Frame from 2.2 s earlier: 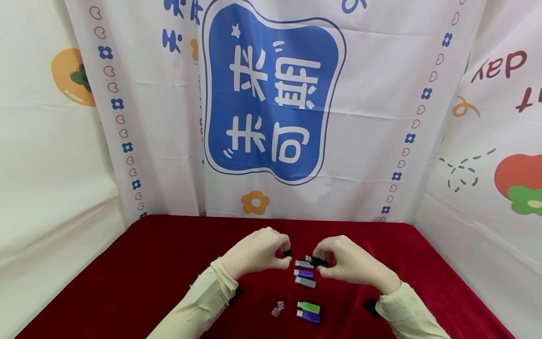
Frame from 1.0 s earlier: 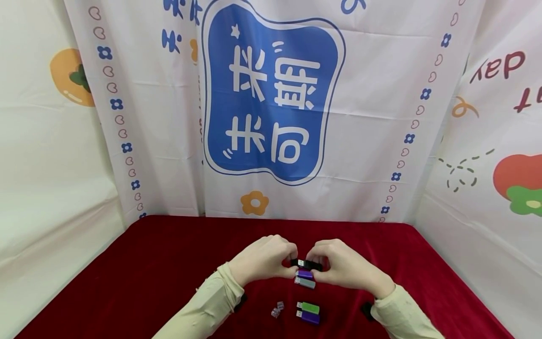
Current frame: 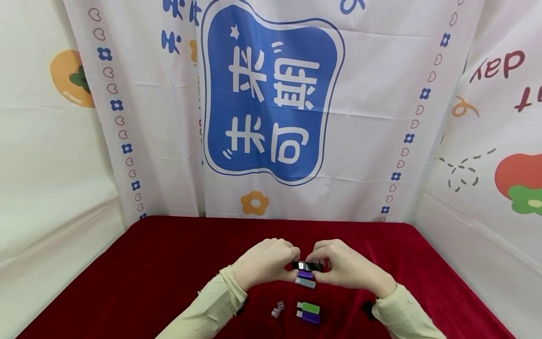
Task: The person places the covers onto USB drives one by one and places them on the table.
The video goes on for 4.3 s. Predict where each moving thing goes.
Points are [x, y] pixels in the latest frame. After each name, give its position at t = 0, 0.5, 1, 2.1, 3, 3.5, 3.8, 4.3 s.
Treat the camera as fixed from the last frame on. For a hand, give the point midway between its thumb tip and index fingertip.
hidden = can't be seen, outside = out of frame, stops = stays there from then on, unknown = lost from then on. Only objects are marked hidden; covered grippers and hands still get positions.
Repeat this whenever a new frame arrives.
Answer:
black USB drive: [312, 266] [311, 265] [311, 258] [311, 255] [311, 254] [311, 258] stops
black USB cap: [296, 266] [296, 264] [299, 258] [301, 255] [301, 254] [300, 258] stops
right hand: [303, 270] [299, 268] [301, 262] [300, 258] [300, 256] [300, 261] stops

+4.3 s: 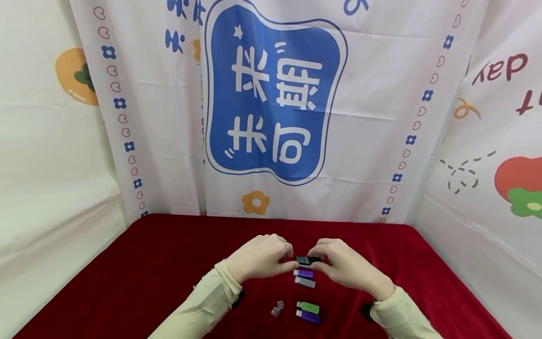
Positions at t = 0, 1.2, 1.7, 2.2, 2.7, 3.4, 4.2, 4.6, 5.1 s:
black USB drive: [312, 261] [304, 287] stops
black USB cap: [301, 260] [296, 286] stops
green USB drive: [308, 307] [308, 307] [308, 307] [308, 307] [308, 307] [305, 305] [322, 274] stops
left hand: [285, 264] [277, 263] [276, 264] [275, 264] [276, 265] [276, 265] [276, 285] [275, 298] [274, 301]
right hand: [302, 264] [301, 288] [304, 295] [304, 296] [305, 297] [301, 299] [318, 280] stops

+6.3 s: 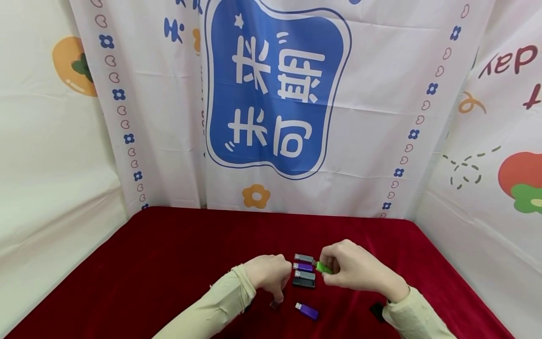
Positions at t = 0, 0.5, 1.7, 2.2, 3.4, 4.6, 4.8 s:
left hand: [272, 297] [273, 298] [279, 292] [287, 269] [298, 256] [301, 261] [301, 261]

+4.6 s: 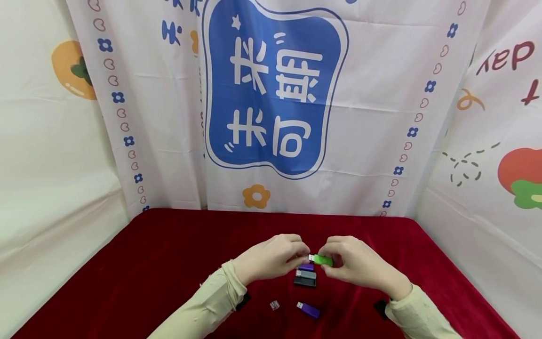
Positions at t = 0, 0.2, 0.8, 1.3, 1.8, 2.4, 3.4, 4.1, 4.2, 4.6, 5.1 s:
green USB drive: [321, 260] [321, 259] [318, 261] [317, 259] [317, 259] [316, 257] [315, 257] [315, 257] [315, 258] [306, 274] [303, 288]
clear USB cap: [305, 258] [305, 257] [306, 259] [306, 256] [306, 256] [306, 255] [307, 254] [305, 255] [304, 256] [296, 273] [295, 289]
left hand: [301, 260] [301, 260] [301, 262] [298, 262] [297, 262] [297, 259] [296, 259] [296, 259] [295, 260] [283, 260] [278, 260]
right hand: [314, 265] [314, 265] [311, 267] [310, 266] [310, 265] [307, 263] [302, 262] [305, 262] [305, 264] [298, 276] [301, 292]

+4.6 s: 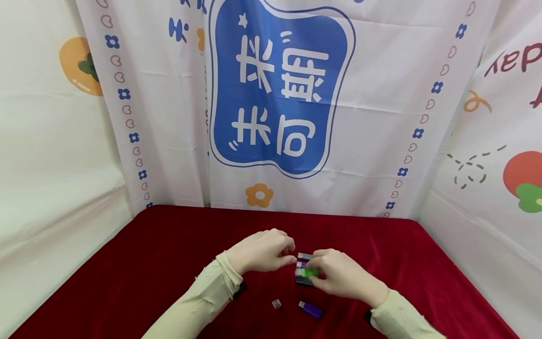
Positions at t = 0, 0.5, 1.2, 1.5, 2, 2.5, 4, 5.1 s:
green USB drive: [309, 273] [306, 287] stops
purple USB drive: [311, 309] [311, 309] [311, 309] [309, 309] [308, 309] [308, 299] [322, 261] [323, 262]
clear USB cap: [299, 272] [298, 287] stops
left hand: [286, 258] [282, 258] [280, 262] [279, 263] [280, 264] [277, 261] [269, 294] [275, 302]
right hand: [300, 275] [303, 291] [299, 297] [302, 305] [303, 310] [304, 299] [311, 266] [312, 266]

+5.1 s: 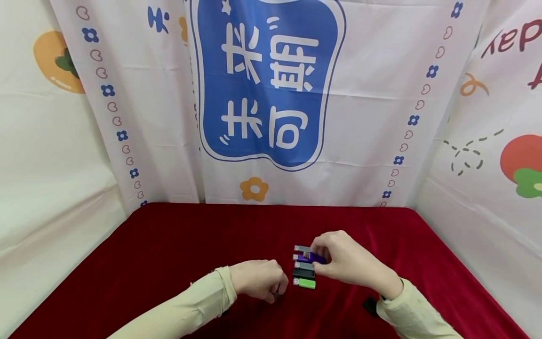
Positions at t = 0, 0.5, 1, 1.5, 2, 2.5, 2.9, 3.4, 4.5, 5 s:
purple USB drive: [315, 258] [315, 258] [317, 256] [314, 257] [310, 260] [305, 263] [302, 266] [302, 266] [305, 256] [304, 256]
clear USB cap: [275, 294] [275, 284] [275, 273] [274, 261] [278, 260] [285, 262] [286, 265] [289, 265] [293, 255] [293, 255]
left hand: [269, 298] [266, 297] [272, 274] [268, 265] [269, 262] [275, 265] [278, 268] [278, 267] [284, 259] [284, 259]
right hand: [304, 262] [304, 262] [305, 261] [302, 262] [300, 263] [296, 266] [293, 269] [291, 270] [294, 259] [292, 260]

